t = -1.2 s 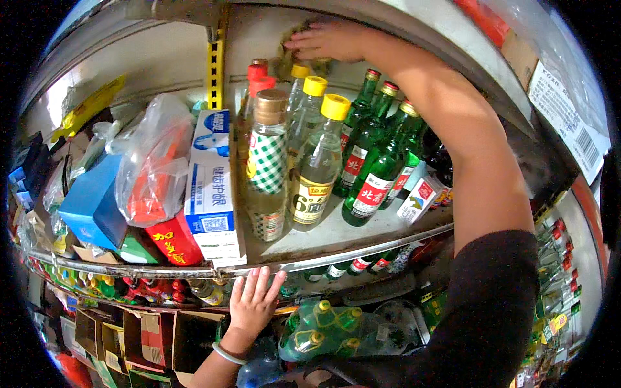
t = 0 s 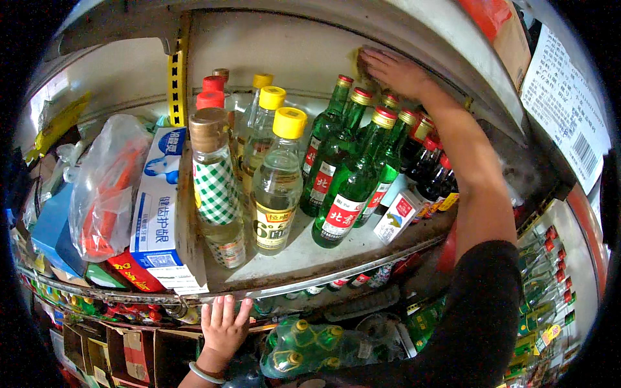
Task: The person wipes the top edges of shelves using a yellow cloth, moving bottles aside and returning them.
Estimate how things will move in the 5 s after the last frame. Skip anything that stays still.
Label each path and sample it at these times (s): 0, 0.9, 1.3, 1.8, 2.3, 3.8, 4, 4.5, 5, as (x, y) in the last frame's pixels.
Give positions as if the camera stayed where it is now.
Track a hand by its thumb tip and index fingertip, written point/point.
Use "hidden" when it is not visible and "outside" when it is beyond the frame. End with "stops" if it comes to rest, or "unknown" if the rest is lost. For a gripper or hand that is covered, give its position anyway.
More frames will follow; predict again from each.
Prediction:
yellow cloth: (365, 66) (388, 74) (397, 77) (394, 77) (378, 72) (409, 86) (391, 102) (395, 117) (478, 254)
green glass bottle with red cap: (380, 122) (380, 122) (380, 122) (380, 122) hidden (373, 115) (364, 115) (364, 115) hidden
left hand: (243, 315)/(245, 301) (247, 315)/(247, 299) (235, 313)/(242, 300) (236, 314)/(238, 300) (244, 314)/(239, 299) (246, 318)/(240, 297) (245, 316)/(239, 295) (246, 315)/(240, 289) (259, 378)/(241, 358)
right hand: (385, 77)/(369, 70) (371, 99)/(354, 94) (404, 100)/(394, 80) (402, 90)/(398, 76) (387, 69)/(389, 53) (392, 88)/(396, 86) (371, 100)/(374, 89) (400, 114)/(402, 102) (468, 245)/(482, 225)

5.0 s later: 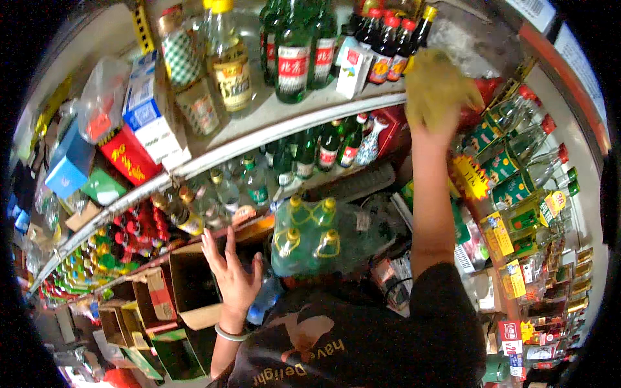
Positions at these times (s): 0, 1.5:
yellow cloth: (439, 89) (226, 381)
left hand: (255, 256)/(230, 229) outside
right hand: (424, 80)/(433, 61) (211, 374)/(204, 380)

